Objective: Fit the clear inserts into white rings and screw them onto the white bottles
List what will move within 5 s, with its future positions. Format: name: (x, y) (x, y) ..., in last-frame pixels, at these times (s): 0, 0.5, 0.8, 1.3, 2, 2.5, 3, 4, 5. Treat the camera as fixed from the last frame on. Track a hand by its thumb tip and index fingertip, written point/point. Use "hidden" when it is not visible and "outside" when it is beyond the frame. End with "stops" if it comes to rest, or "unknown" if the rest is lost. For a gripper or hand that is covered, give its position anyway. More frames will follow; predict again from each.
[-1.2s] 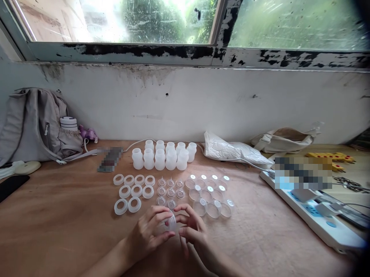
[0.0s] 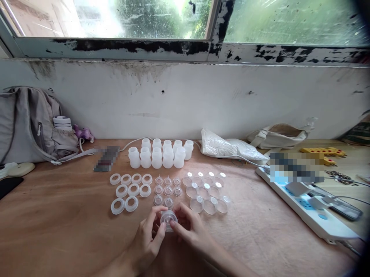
white screw ring: (169, 221) (169, 224) (167, 226) (167, 226) (169, 227) (168, 229) (169, 222) (168, 223) (168, 231)
clear nipple insert: (169, 220) (169, 226) (168, 226) (167, 224) (169, 227) (168, 229) (169, 226) (169, 226) (168, 230)
left hand: (167, 224)/(169, 213) (169, 228)/(170, 216) (164, 230)/(168, 220) (168, 222)/(169, 217) (169, 220)/(168, 225) (168, 221)/(166, 228) (168, 223)/(167, 219) (166, 229)/(167, 223) (167, 225)/(167, 228)
right hand: (170, 223)/(173, 220) (171, 228)/(168, 220) (171, 228)/(167, 223) (170, 221)/(167, 222) (170, 220)/(166, 222) (169, 223)/(167, 228) (172, 224)/(168, 218) (174, 229)/(170, 222) (170, 226)/(169, 226)

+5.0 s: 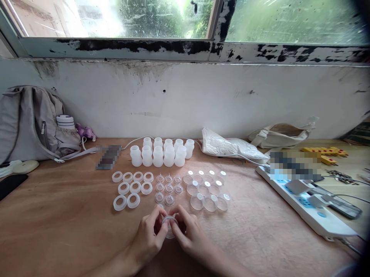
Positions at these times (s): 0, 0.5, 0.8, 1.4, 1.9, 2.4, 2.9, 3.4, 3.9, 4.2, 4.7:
white screw ring: (169, 226) (170, 226) (165, 219) (162, 218) (162, 216) (170, 211) (171, 215) (180, 200) (174, 206) (174, 208) (175, 210)
clear nipple insert: (169, 225) (170, 225) (170, 214) (168, 216) (169, 215) (176, 211) (177, 215) (186, 200) (181, 204) (181, 205) (181, 208)
white plastic bottle: (136, 156) (136, 156) (136, 156) (136, 156) (136, 156) (136, 156) (135, 157) (152, 196) (159, 213) (159, 214) (160, 216)
left hand: (169, 221)/(168, 223) (168, 223)/(168, 223) (166, 218)/(166, 213) (159, 210)/(167, 211) (167, 221)/(166, 210) (138, 161)/(129, 152) (139, 156)/(132, 151) (157, 203)/(155, 184) (164, 223)/(164, 198) (165, 223)/(163, 201) (166, 226)/(165, 204)
right hand: (171, 222)/(170, 222) (171, 223)/(170, 222) (174, 211)/(171, 205) (172, 212)/(173, 216) (175, 210)/(176, 217) (182, 205)/(182, 213) (181, 207)/(181, 213) (192, 199)/(190, 200) (187, 202)/(185, 204) (186, 201)/(186, 207) (185, 200)/(193, 214)

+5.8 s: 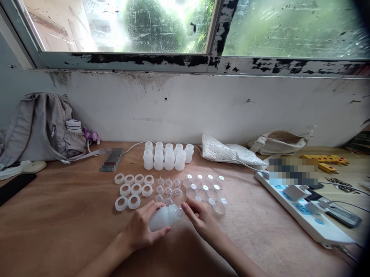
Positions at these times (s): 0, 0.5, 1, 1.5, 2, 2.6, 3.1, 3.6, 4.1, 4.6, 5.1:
white screw ring: (175, 213) (176, 213) (179, 216) (183, 226) (183, 223) (177, 215) (176, 211) (176, 212) (178, 216) (181, 221) (183, 225)
clear nipple insert: (180, 211) (182, 208) (185, 210) (188, 221) (188, 221) (182, 211) (183, 207) (182, 208) (184, 212) (188, 218) (189, 223)
white plastic bottle: (161, 219) (162, 231) (165, 243) (168, 256) (172, 232) (168, 222) (166, 219) (166, 219) (166, 222) (167, 227) (169, 230)
clear dome cap: (197, 202) (197, 202) (197, 202) (197, 202) (197, 202) (197, 204) (196, 206) (195, 197) (186, 210) (189, 218) (190, 223)
left hand: (168, 228)/(167, 207) (171, 224)/(173, 218) (175, 235)/(181, 236) (177, 262)/(184, 254) (174, 241)/(176, 218) (170, 230)/(171, 213) (173, 229)/(169, 207) (172, 229)/(167, 208) (172, 234)/(170, 211) (176, 242)/(174, 215) (175, 244)/(176, 216)
right hand: (183, 204)/(188, 217) (177, 219)/(173, 204) (178, 223)/(169, 206) (177, 234)/(166, 214) (172, 220)/(170, 220) (186, 201)/(181, 194) (196, 205)/(189, 202) (197, 188)/(195, 192) (184, 204)/(185, 210) (191, 203)/(184, 214) (188, 203)/(182, 217)

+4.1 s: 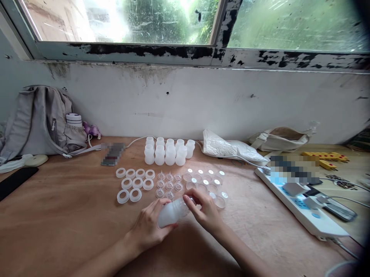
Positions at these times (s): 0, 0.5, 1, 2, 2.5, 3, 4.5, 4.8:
white screw ring: (179, 209) (182, 214) (184, 217) (183, 219) (174, 205) (122, 143) (139, 147) (139, 147)
clear nipple insert: (184, 205) (188, 211) (190, 216) (185, 207) (182, 203) (119, 136) (138, 142) (138, 142)
white plastic bottle: (168, 215) (169, 219) (170, 222) (172, 224) (162, 210) (128, 153) (140, 155) (140, 155)
clear dome cap: (187, 203) (190, 211) (190, 216) (189, 217) (183, 203) (119, 136) (138, 142) (138, 142)
left hand: (173, 225)/(171, 204) (176, 233)/(175, 208) (176, 234)/(177, 209) (176, 235)/(179, 211) (167, 222)/(169, 199) (128, 150)/(125, 145) (140, 183)/(137, 181) (141, 194)/(136, 190)
right hand: (185, 197)/(186, 203) (192, 196)/(185, 207) (189, 197)/(183, 210) (186, 200)/(181, 213) (190, 194)/(176, 196) (178, 200)/(170, 205) (172, 210)/(168, 207) (170, 211)/(162, 198)

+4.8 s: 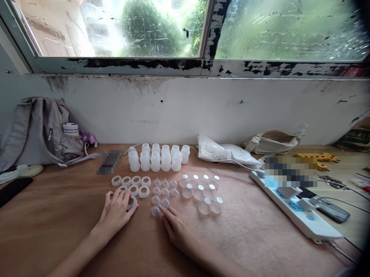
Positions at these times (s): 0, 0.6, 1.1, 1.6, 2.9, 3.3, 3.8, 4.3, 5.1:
white screw ring: (131, 203) (157, 198) (160, 206) (161, 208) (163, 208) (163, 208) (164, 210) (163, 211) (163, 213)
clear nipple insert: (155, 212) (164, 204) (166, 204) (165, 206) (165, 207) (165, 207) (164, 209) (163, 211) (163, 213)
left hand: (135, 202)/(131, 198) (158, 203)/(155, 189) (162, 214)/(159, 200) (164, 216)/(162, 201) (163, 214)/(165, 201) (160, 211)/(165, 200) (164, 214)/(164, 200) (162, 212)/(162, 199) (164, 215)/(165, 206)
right hand: (165, 219)/(157, 206) (166, 210)/(166, 204) (168, 209)/(170, 205) (166, 214)/(167, 206) (169, 211)/(163, 211) (167, 210)/(170, 206) (165, 210)/(164, 204) (165, 209)/(163, 205) (165, 214)/(163, 208)

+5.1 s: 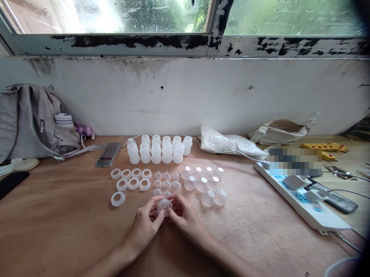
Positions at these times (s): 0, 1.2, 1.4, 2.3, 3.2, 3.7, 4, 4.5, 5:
white screw ring: (165, 208) (164, 213) (164, 214) (161, 211) (161, 214) (171, 211) (171, 206) (172, 207) (177, 197)
clear nipple insert: (165, 207) (164, 213) (164, 213) (166, 207) (167, 213) (176, 207) (175, 202) (176, 203) (182, 195)
white plastic bottle: (146, 138) (146, 138) (146, 138) (146, 138) (146, 138) (146, 138) (146, 138) (145, 139) (159, 145)
left hand: (166, 209)/(167, 200) (165, 207)/(164, 213) (166, 210)/(164, 214) (162, 207)/(165, 205) (167, 221)/(167, 211) (145, 145)/(145, 144) (146, 135)/(142, 132) (148, 138)/(145, 135) (161, 144)/(154, 133)
right hand: (167, 208)/(165, 202) (165, 207)/(167, 213) (165, 208)/(168, 214) (170, 202)/(172, 209) (174, 206)/(179, 215) (178, 197)/(183, 208) (177, 196)/(179, 203) (178, 198)/(179, 204) (186, 191)/(186, 197)

